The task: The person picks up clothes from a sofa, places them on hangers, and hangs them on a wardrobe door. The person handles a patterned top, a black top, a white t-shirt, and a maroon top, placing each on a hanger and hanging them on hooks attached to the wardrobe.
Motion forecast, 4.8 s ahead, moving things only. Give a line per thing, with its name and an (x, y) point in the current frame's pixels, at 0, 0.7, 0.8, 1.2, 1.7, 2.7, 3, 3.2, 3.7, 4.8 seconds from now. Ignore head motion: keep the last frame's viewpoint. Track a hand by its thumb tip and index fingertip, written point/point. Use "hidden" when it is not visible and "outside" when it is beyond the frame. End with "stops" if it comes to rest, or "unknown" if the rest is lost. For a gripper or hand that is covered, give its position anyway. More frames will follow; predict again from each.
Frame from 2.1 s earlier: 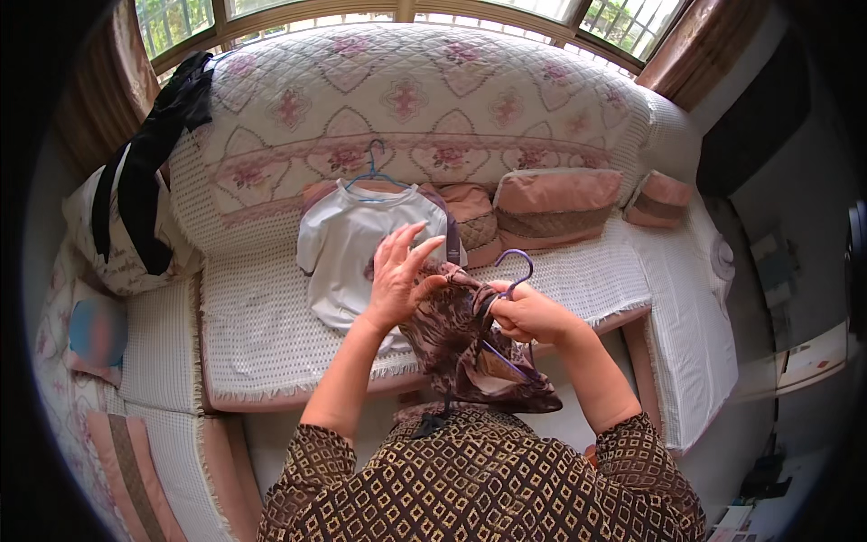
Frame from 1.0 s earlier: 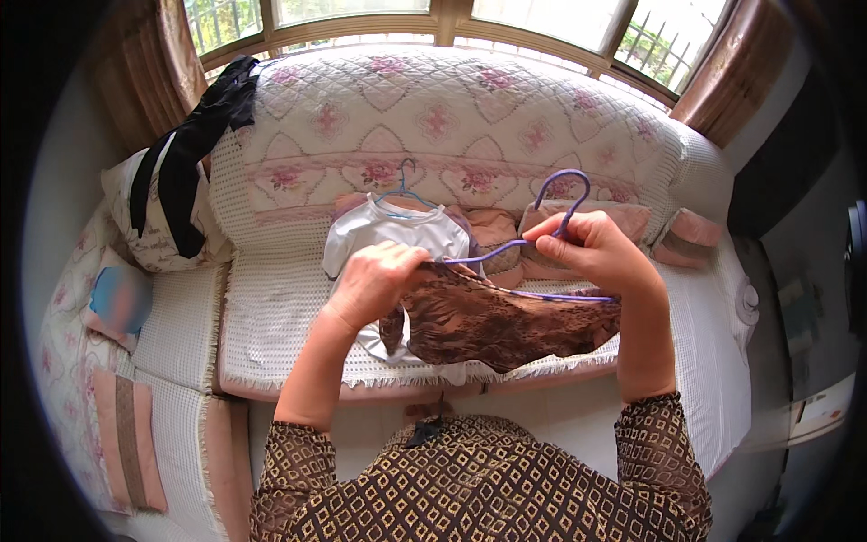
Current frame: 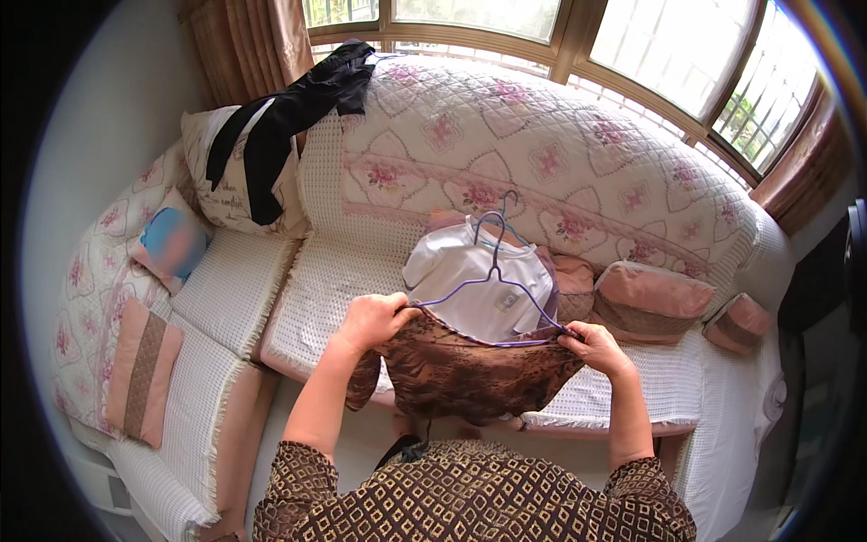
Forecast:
brown patterned top: (467, 375) (472, 343) (473, 338) (461, 347) (441, 352) stops
purple hanger: (490, 301) (498, 263) (497, 257) (497, 277) (483, 293) stops
black trousers: (291, 111) (291, 111) (291, 111) (291, 111) (291, 111) (283, 110) (269, 98) (258, 104) (242, 214) (267, 299)
purple hanger: (379, 57) (379, 57) (379, 57) (379, 57) (379, 57) (379, 57) (353, 45) (326, 74) (241, 242) (279, 285)
left hand: (418, 313)/(401, 308) (443, 280)/(438, 264) (439, 290)/(435, 274) (384, 301)/(380, 294) (316, 271)/(318, 271) (288, 321)/(290, 326) (286, 301)/(288, 305) (264, 235)/(267, 238) (216, 198)/(228, 188) (238, 270)/(244, 269)
right hand: (561, 341)/(565, 338) (544, 294)/(550, 296) (545, 289)/(552, 290) (518, 278)/(524, 273) (415, 178)/(418, 183) (367, 80)/(368, 88) (336, 79)/(336, 82) (314, 121)/(315, 118) (291, 253)/(287, 242) (254, 263)/(253, 278)

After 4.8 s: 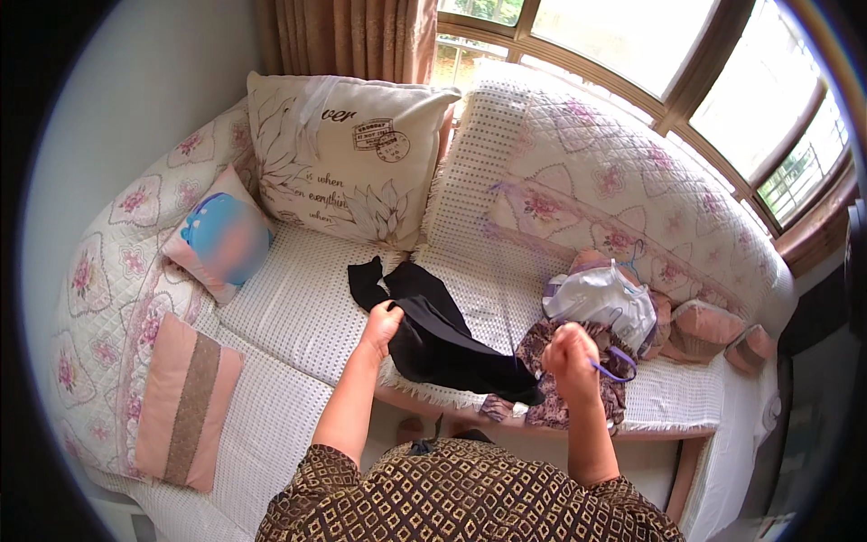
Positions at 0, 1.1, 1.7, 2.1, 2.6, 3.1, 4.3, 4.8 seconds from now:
black trousers: (436, 339) (434, 341) (409, 376) (402, 376) (429, 375) (413, 391) (437, 402) (429, 388)
purple hanger: (576, 350) (462, 368) (454, 410) (455, 392) (490, 349) (421, 412) (486, 376) (464, 393)
left hand: (404, 306)/(411, 305) (468, 425)/(468, 419) (391, 343)/(400, 340) (388, 320)/(398, 316) (461, 355)/(468, 352) (432, 341)/(440, 339) (463, 395)/(468, 393) (448, 353)/(458, 356)
right hand: (570, 332)/(556, 346) (453, 412)/(471, 403) (476, 442)/(468, 420) (490, 432)/(482, 412) (473, 384)/(473, 355) (440, 452)/(428, 430) (473, 396)/(474, 380) (451, 424)/(454, 411)

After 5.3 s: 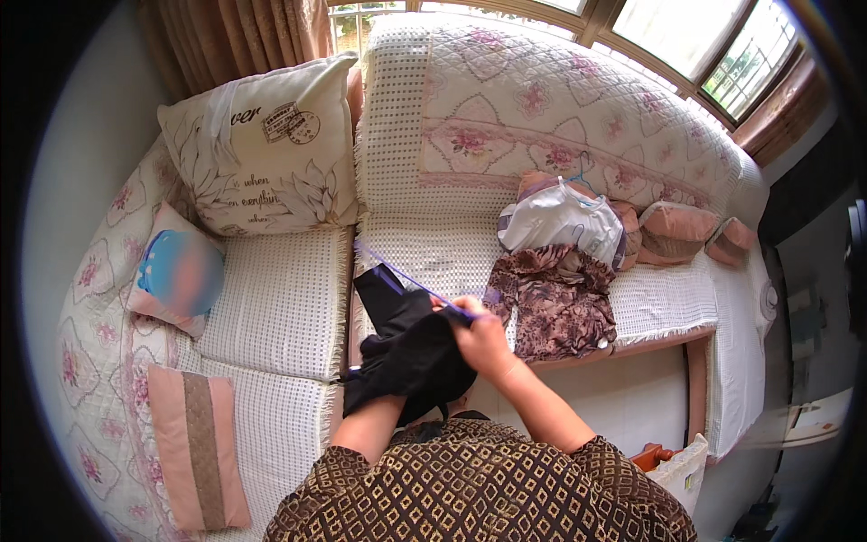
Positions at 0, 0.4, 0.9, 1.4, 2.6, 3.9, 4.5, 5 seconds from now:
black trousers: (410, 355) (449, 337) (472, 316) (484, 310) (429, 309) (408, 323) (362, 354) (399, 350)
purple hanger: (447, 305) (529, 273) (597, 282) (564, 277) (472, 279) (446, 290) (400, 362) (432, 291)
left hand: (436, 310)/(439, 300) (438, 343)/(446, 331) (284, 346)/(295, 344) (385, 303)/(388, 299) (457, 343)/(462, 330) (419, 317)/(428, 301) (412, 244)/(424, 232) (427, 312)/(443, 300)
right hand: (451, 318)/(454, 309) (529, 273)/(531, 272) (606, 268)/(602, 270) (558, 272)/(550, 265) (475, 307)/(469, 296) (446, 329)/(441, 303) (417, 408)/(405, 391) (431, 326)/(424, 316)

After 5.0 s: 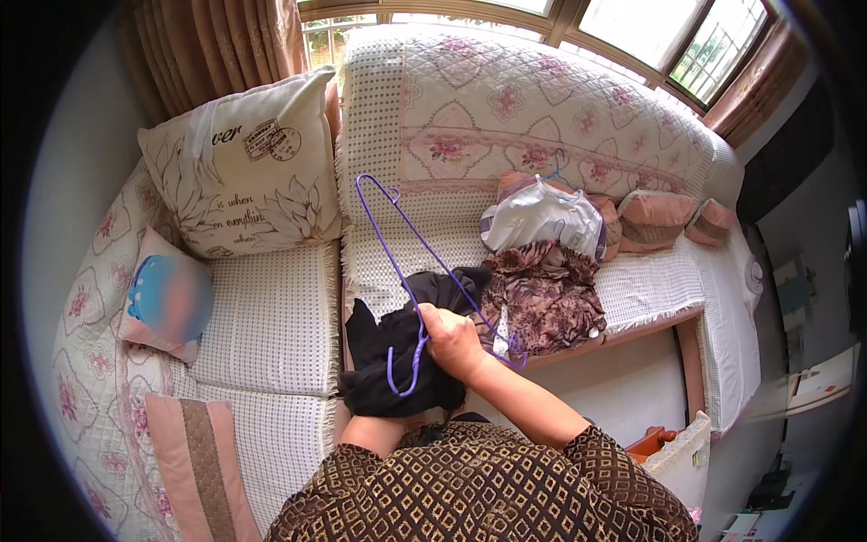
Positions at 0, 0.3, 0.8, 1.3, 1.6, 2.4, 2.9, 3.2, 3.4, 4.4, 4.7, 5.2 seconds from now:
black trousers: (400, 352) (398, 347) (413, 352) (435, 336) (456, 337) (483, 306) (454, 289) (465, 298) (429, 301) (425, 310) (465, 321) (455, 310)
purple hanger: (427, 291) (370, 380) (430, 308) (498, 308) (572, 294) (597, 321) (525, 320) (550, 309) (549, 316) (515, 334) (524, 339) (566, 321)
left hand: (424, 312)/(438, 300) (418, 326)/(433, 315) (445, 332)/(458, 320) (487, 332)/(484, 308) (421, 342)/(434, 338) (336, 288)/(327, 283) (488, 304)/(471, 281) (415, 284)/(423, 270) (409, 257)/(417, 252) (492, 334)/(498, 311) (461, 327)/(469, 298) (372, 248)/(380, 259)
right hand: (429, 325)/(422, 316) (381, 414)/(384, 399) (450, 334)/(445, 322) (498, 295)/(487, 292) (578, 273)/(572, 271) (589, 267)/(594, 268) (529, 257)/(536, 258) (550, 260)/(558, 263) (552, 265)/(552, 290) (500, 332)/(506, 309) (523, 319)/(517, 315) (558, 312)/(551, 311)

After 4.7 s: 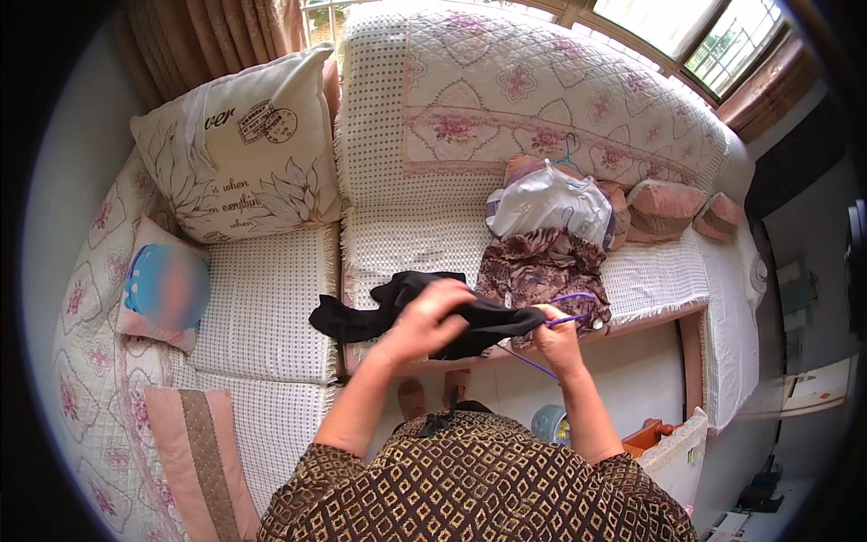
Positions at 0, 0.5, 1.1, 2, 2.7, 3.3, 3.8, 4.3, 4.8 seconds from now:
black trousers: (467, 318) (457, 308) (488, 303) (478, 290) (489, 308) (482, 312) (494, 257) (502, 252) (478, 247)
purple hanger: (528, 339) (574, 324) (572, 317) (547, 323) (574, 325) (568, 339) (555, 304) (550, 281) (514, 269)
left hand: (463, 326)/(472, 296) (368, 239)/(378, 251) (474, 326)/(458, 295) (445, 311)/(445, 299) (428, 271)/(429, 272) (426, 252)/(425, 267) (469, 311)/(457, 297) (474, 342)/(471, 323) (473, 345)/(473, 353)
right hand: (528, 318)/(522, 313) (566, 314)/(559, 312) (565, 296)/(557, 291) (552, 291)/(547, 290) (580, 308)/(576, 304) (584, 318)/(580, 310) (605, 281)/(598, 281) (605, 241)/(605, 249) (556, 203)/(559, 209)

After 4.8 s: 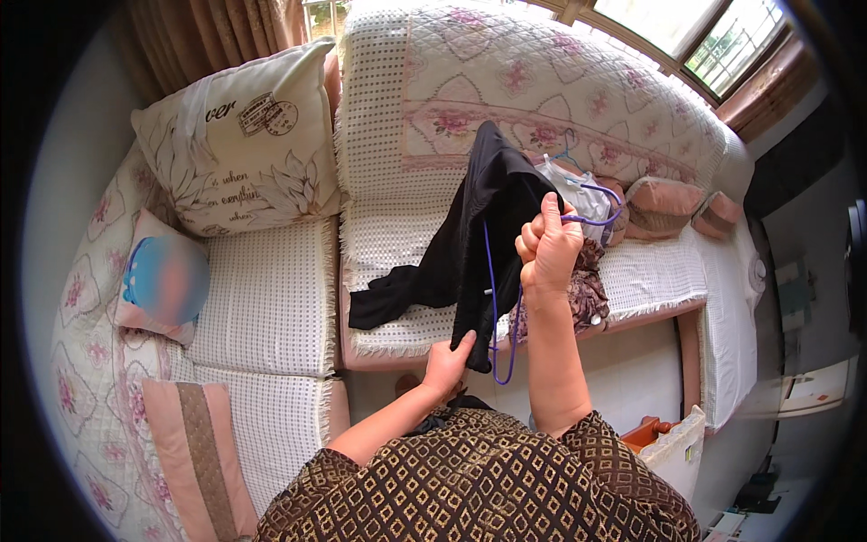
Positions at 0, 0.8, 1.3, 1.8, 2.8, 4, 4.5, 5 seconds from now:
black trousers: (477, 237) (478, 255) (487, 244) (464, 246) (509, 262) (593, 294) (599, 300) (609, 326)
purple hanger: (512, 257) (520, 259) (514, 256) (534, 239) (600, 209) (646, 242) (659, 262) (674, 321)
left hand: (471, 336)/(471, 344) (498, 382)/(490, 377) (485, 352)/(486, 368) (456, 312)/(465, 335) (413, 246)/(413, 238) (564, 418)/(564, 409) (511, 401)/(515, 395) (579, 383)/(602, 366)
right hand: (554, 193)/(557, 200) (559, 183)/(565, 190) (558, 168)/(565, 175) (513, 219)/(522, 217) (654, 192)/(652, 188) (676, 219)/(681, 215) (698, 233)/(702, 232) (710, 301)/(713, 297)

